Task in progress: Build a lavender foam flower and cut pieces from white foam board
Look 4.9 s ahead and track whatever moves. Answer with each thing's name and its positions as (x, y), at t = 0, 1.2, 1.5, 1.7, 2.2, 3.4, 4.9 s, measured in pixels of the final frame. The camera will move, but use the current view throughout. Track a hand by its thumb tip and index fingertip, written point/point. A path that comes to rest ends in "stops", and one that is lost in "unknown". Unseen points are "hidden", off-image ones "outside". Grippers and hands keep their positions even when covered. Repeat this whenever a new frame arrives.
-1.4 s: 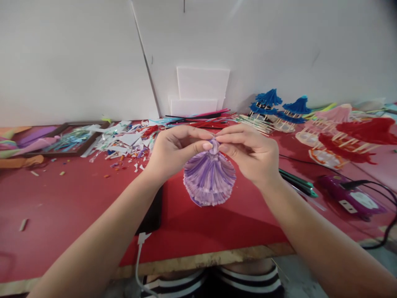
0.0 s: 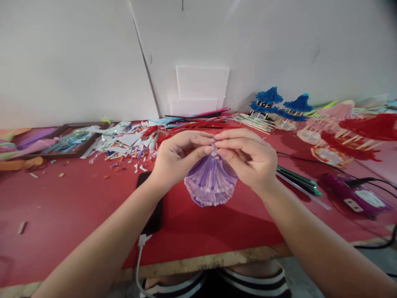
left hand: (215, 150)/(217, 146) (214, 160)/(213, 149) (214, 157)/(214, 146) (213, 156)/(215, 148) (206, 152)/(211, 137) (218, 161)/(208, 136) (217, 159)/(207, 124)
right hand: (219, 151)/(215, 148) (219, 153)/(214, 144) (218, 151)/(211, 147) (219, 153)/(213, 149) (226, 153)/(216, 143) (221, 151)/(201, 144) (202, 138)/(194, 138)

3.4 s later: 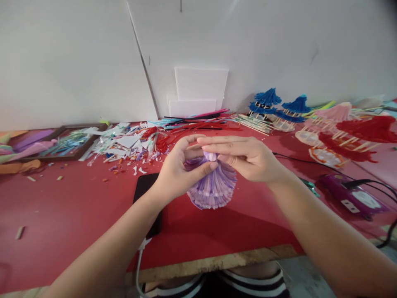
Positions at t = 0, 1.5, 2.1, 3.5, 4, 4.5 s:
small lavender flower bud topper: (211, 156) (210, 153) (213, 155) (215, 148) (215, 148) (184, 103)
lavender miniature pavilion: (212, 184) (212, 184) (212, 184) (210, 176) (201, 130) (188, 141)
left hand: (218, 166)/(208, 141) (217, 164)/(207, 129) (217, 164)/(200, 123) (209, 203)/(182, 157) (165, 129)/(172, 130) (177, 82)/(183, 87)
right hand: (221, 156)/(201, 150) (202, 143)/(194, 143) (206, 142)/(195, 142) (218, 193)/(217, 166) (211, 148)/(208, 139) (201, 155)/(195, 148)

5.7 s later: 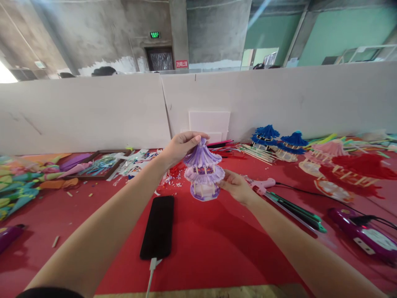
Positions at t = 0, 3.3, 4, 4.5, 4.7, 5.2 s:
small lavender flower bud topper: (202, 142) (265, 132) stops
lavender miniature pavilion: (204, 171) (261, 148) stops
pink hot glue gun: (260, 185) (272, 168) (277, 168) stops
yellow-handled scissors: (209, 171) (209, 171) (219, 163) (241, 157) (245, 159) (232, 159)
pile of foam and craft scraps: (138, 164) (138, 164) (138, 164) (138, 164) (147, 159) (149, 157)
left hand: (204, 137)/(208, 139) (169, 188)/(169, 191) (220, 236)/(218, 201) (207, 188)/(208, 178) (184, 173)/(185, 165) (225, 180)/(225, 172)
right hand: (215, 182)/(209, 173) (258, 173)/(255, 169) (222, 169)/(223, 167) (242, 172)/(245, 169) (246, 175)/(250, 172) (233, 171)/(236, 171)

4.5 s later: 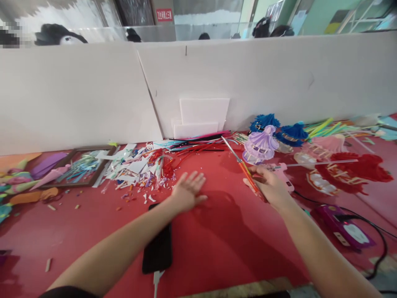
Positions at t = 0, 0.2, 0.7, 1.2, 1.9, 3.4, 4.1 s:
yellow-handled scissors: (243, 166) (248, 171) (234, 169) (220, 163) (221, 158) stops
narrow white foam board: (196, 130) (196, 130) (196, 130) (196, 130) (189, 130) (218, 215) (214, 210)
left hand: (205, 194)/(206, 181) (179, 177)/(179, 167) (222, 181)/(222, 172) (165, 167)/(163, 162) (145, 189)/(146, 185) (211, 215)/(204, 194) (205, 200)/(198, 181)
right hand: (242, 180)/(245, 173) (248, 185)/(250, 179) (233, 180)/(235, 177) (223, 165)/(222, 160) (197, 127)/(198, 121) (241, 207)/(239, 202) (216, 235)/(223, 206)

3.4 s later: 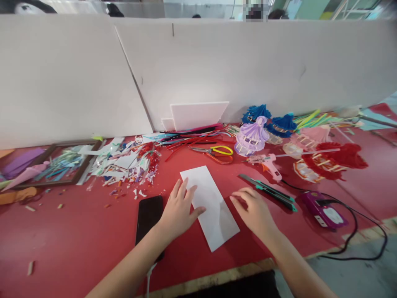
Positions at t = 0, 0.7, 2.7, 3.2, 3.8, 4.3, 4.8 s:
left hand: (203, 208)/(196, 187) (197, 194)/(190, 175) (121, 172)/(120, 166) (128, 171)/(127, 165) (117, 157)/(114, 153) (139, 165)/(136, 156) (121, 155)/(118, 151)
right hand: (231, 199)/(230, 193) (207, 227)/(214, 199) (203, 182)/(200, 186) stops

